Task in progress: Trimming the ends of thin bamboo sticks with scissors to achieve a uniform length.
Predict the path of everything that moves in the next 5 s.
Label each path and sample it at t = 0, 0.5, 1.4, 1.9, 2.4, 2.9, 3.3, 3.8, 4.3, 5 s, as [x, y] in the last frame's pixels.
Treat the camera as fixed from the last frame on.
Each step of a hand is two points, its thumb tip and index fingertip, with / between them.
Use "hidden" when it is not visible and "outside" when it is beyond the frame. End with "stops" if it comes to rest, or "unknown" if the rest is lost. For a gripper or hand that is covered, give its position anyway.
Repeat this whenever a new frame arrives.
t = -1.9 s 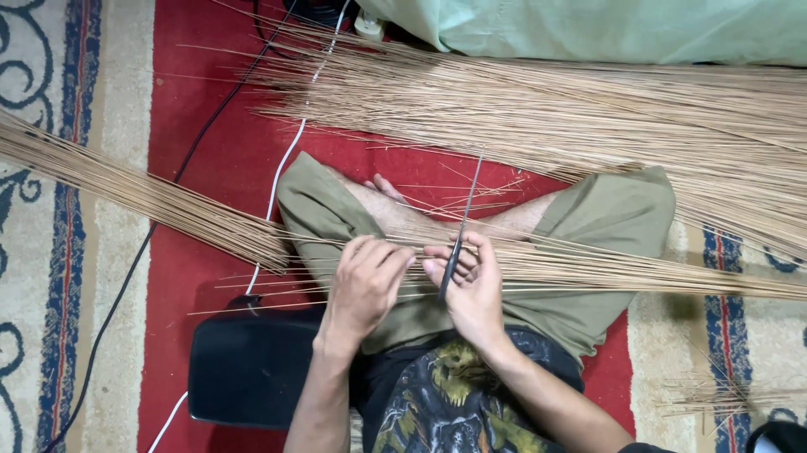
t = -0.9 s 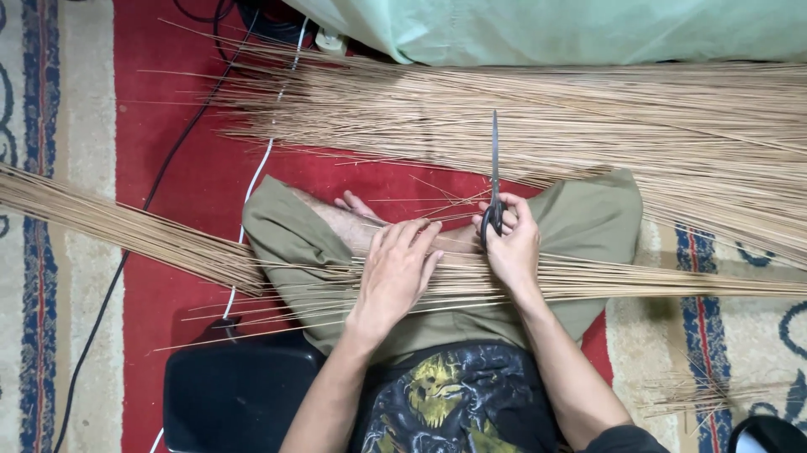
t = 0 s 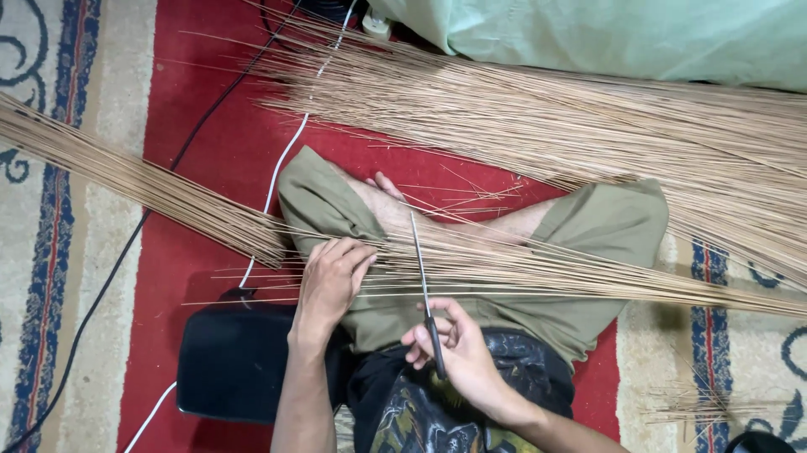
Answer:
black-handled scissors: [427, 312] [401, 323] [388, 290] [387, 284] [387, 285] [396, 280] [455, 235] [533, 214] [542, 187] [527, 215]
bundle of thin bamboo sticks: [536, 269] [530, 264] [530, 266] [534, 263] [536, 262] [538, 267] [543, 266] [570, 273] stops
left hand: [373, 260]/[375, 250] [369, 250]/[370, 243] [367, 248]/[370, 241] [367, 252]/[373, 238] [368, 253]/[374, 236] [355, 249]/[362, 230] [409, 263]/[421, 253] [454, 232]/[458, 225] [471, 210]/[478, 207] [373, 236]/[376, 221]
right hand: [419, 330]/[419, 305] [401, 330]/[388, 328] [382, 300]/[378, 296] [381, 294]/[377, 293] [379, 295]/[378, 292] [381, 308]/[393, 285] [426, 262]/[450, 237] [501, 235]/[525, 214] [520, 212]/[540, 191] [506, 237]/[522, 213]

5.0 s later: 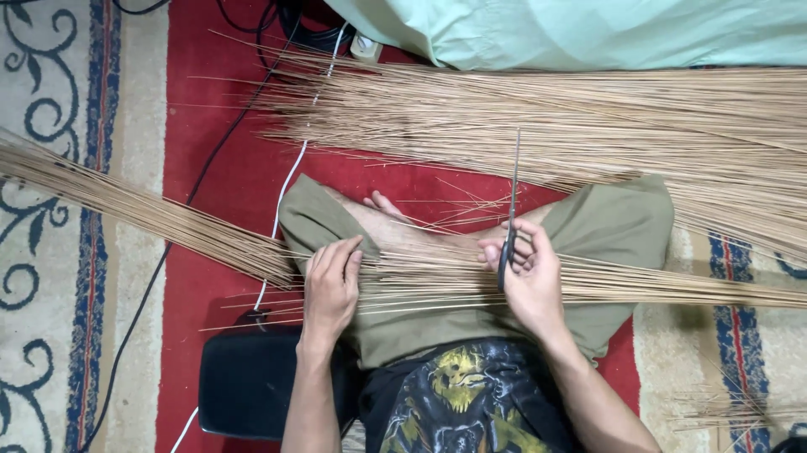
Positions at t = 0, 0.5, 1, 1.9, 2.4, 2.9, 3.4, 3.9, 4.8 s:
black-handled scissors: [511, 224] [430, 299] [393, 349] [378, 321] [377, 308] [376, 307] [378, 313] [419, 283] [517, 206]
bundle of thin bamboo sticks: [555, 279] [517, 280] [501, 281] [509, 279] [517, 276] [519, 273] [522, 273] [524, 277] [544, 278]
left hand: [360, 253]/[364, 237] [358, 276]/[357, 262] [351, 269]/[351, 262] [354, 271]/[354, 262] [357, 271]/[359, 265] [357, 272]/[361, 266] [357, 269]/[360, 266] [353, 269]/[360, 265] [476, 236]/[478, 235]
right hand: [490, 247]/[507, 222] [416, 324]/[419, 297] [393, 358]/[387, 359] [370, 326]/[369, 327] [369, 313]/[369, 317] [365, 319]/[365, 317] [363, 326]/[368, 321] [392, 309]/[417, 282] [491, 236]/[511, 211]

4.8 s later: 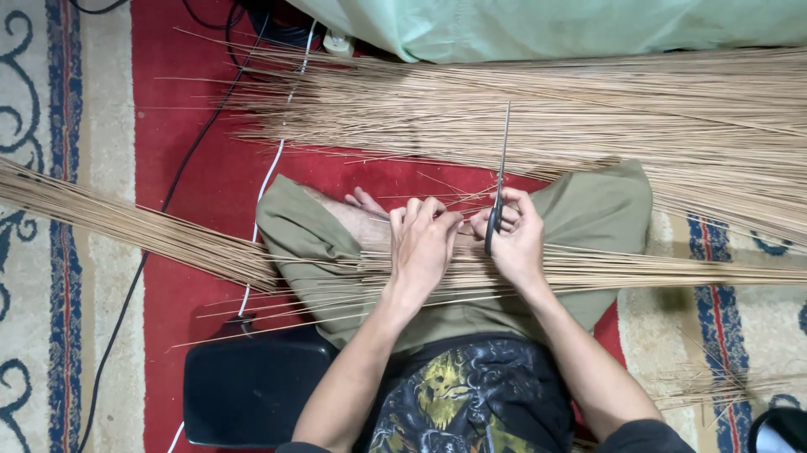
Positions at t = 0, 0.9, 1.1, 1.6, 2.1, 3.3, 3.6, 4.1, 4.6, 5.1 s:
black-handled scissors: [499, 191] [452, 208] [441, 221] [412, 259] [380, 310] [362, 299] [362, 294] [362, 292] [364, 295] [369, 286]
bundle of thin bamboo sticks: [536, 271] [536, 271] [536, 271] [536, 271] [516, 254] [511, 258] stops
left hand: [460, 223]/[462, 222] outside/[376, 380] outside/[387, 445] [326, 303]/[307, 301] [342, 256]/[340, 243] [343, 252]/[343, 250] [345, 254]/[346, 253] [345, 256]/[348, 254] [343, 255]/[351, 252] [334, 257]/[345, 249]
right hand: [475, 223]/[493, 197] [433, 246]/[451, 211] [420, 255]/[439, 219] [397, 296]/[409, 260] [373, 326]/[370, 314] [352, 301]/[356, 303] [352, 296]/[356, 299] [351, 295]/[356, 297] [350, 302]/[356, 304] [351, 307]/[367, 291]

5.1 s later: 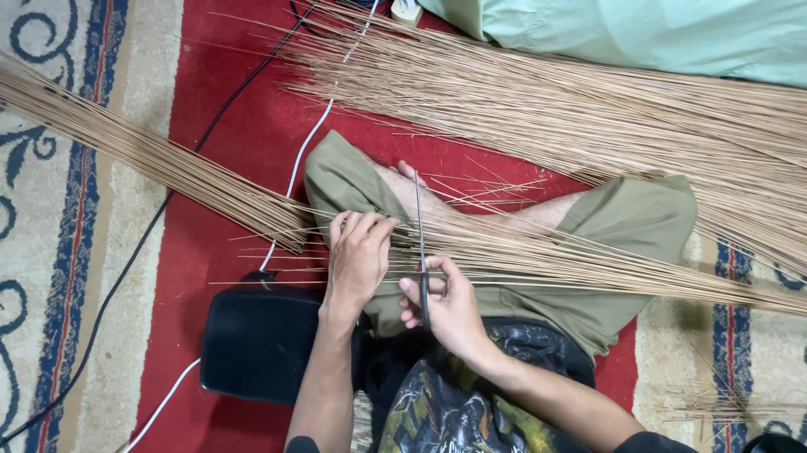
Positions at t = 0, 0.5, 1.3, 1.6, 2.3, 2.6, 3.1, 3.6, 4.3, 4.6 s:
black-handled scissors: [422, 264] [462, 230] [556, 218] [594, 198] [568, 171] [574, 174] [534, 191] [422, 291] [415, 297] [412, 301]
bundle of thin bamboo sticks: [557, 260] [559, 260] [581, 267] [581, 267] [581, 267] [581, 267] [586, 269] [553, 260] [549, 254] [552, 253]
left hand: [390, 230]/[401, 223] [415, 254]/[433, 245] [426, 240]/[436, 232] [462, 211]/[473, 206] [469, 188]/[468, 171] [473, 179]/[467, 159] [410, 213]/[413, 198] [383, 229]/[383, 220] [385, 219]/[384, 216] [386, 217]/[385, 214]
right hand: [404, 282]/[417, 269] [437, 254]/[456, 235] [525, 236]/[548, 216] [559, 216]/[584, 201] [555, 195]/[566, 176] [559, 195]/[574, 176] [513, 215]/[530, 191] [414, 307]/[412, 290] [410, 306]/[405, 304] [406, 312]/[402, 309]

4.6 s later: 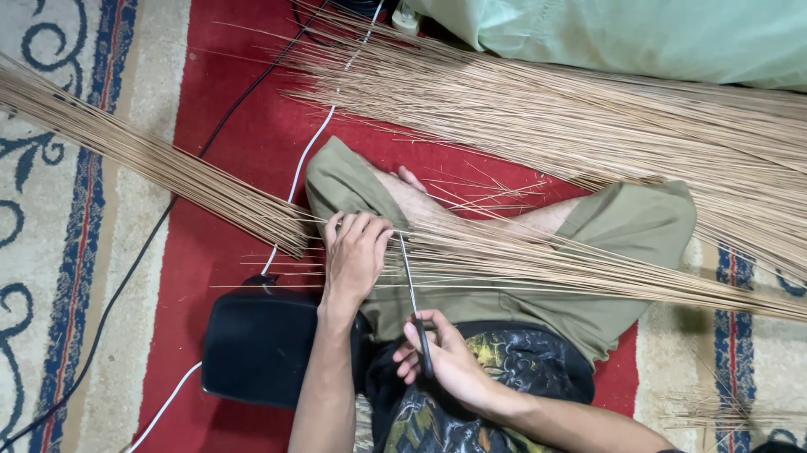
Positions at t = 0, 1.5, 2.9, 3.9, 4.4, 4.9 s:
black-handled scissors: [416, 315] [408, 275] [409, 278] [409, 280] [410, 279] [459, 232]
left hand: [390, 231]/[389, 227] [393, 233]/[394, 230] [392, 230]/[395, 228] [394, 232]/[393, 229] [389, 233]/[390, 227] [409, 238]/[412, 233]
right hand: [411, 326]/[406, 323] [399, 279]/[396, 283] [399, 281]/[396, 287] [396, 287]/[397, 289] [398, 286]/[402, 285] [437, 259]/[452, 236]

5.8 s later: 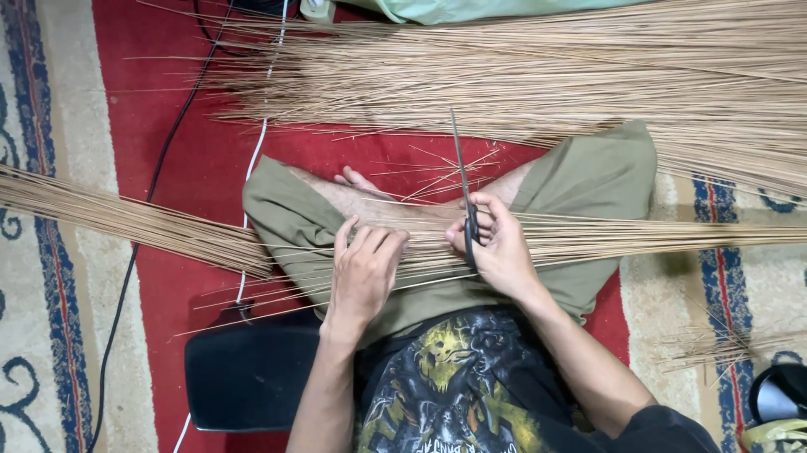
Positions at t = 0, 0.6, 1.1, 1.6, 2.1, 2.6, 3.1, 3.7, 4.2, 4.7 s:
black-handled scissors: [468, 204] [539, 165] [493, 137] [466, 154] [445, 165] [446, 161] [450, 159] [471, 143] [470, 160] [399, 293]
bundle of thin bamboo sticks: [536, 240] [528, 252] [528, 252] [528, 252] [528, 252] [528, 252] [528, 252] [528, 252] [533, 245] [512, 242]
bunch of short bamboo offcuts: [444, 176] [444, 176] [444, 176] [448, 177] [447, 183] [453, 181] [455, 182] [460, 179] [417, 183] [417, 183]
left hand: [406, 241]/[406, 236] [408, 204]/[408, 199] [413, 185]/[412, 185] [431, 207]/[432, 159] [437, 201]/[438, 178] [445, 195]/[447, 175] [450, 190]/[448, 190] [444, 194]/[435, 190] [336, 241]/[337, 224] [348, 262]/[345, 248]
right hand: [448, 237]/[462, 202] [511, 192]/[533, 165] [498, 171]/[501, 140] [470, 190]/[479, 154] [474, 194]/[464, 157] [473, 190]/[465, 160] [472, 187]/[465, 157] [479, 175]/[479, 142] [452, 191]/[464, 158] [394, 303]/[386, 294]

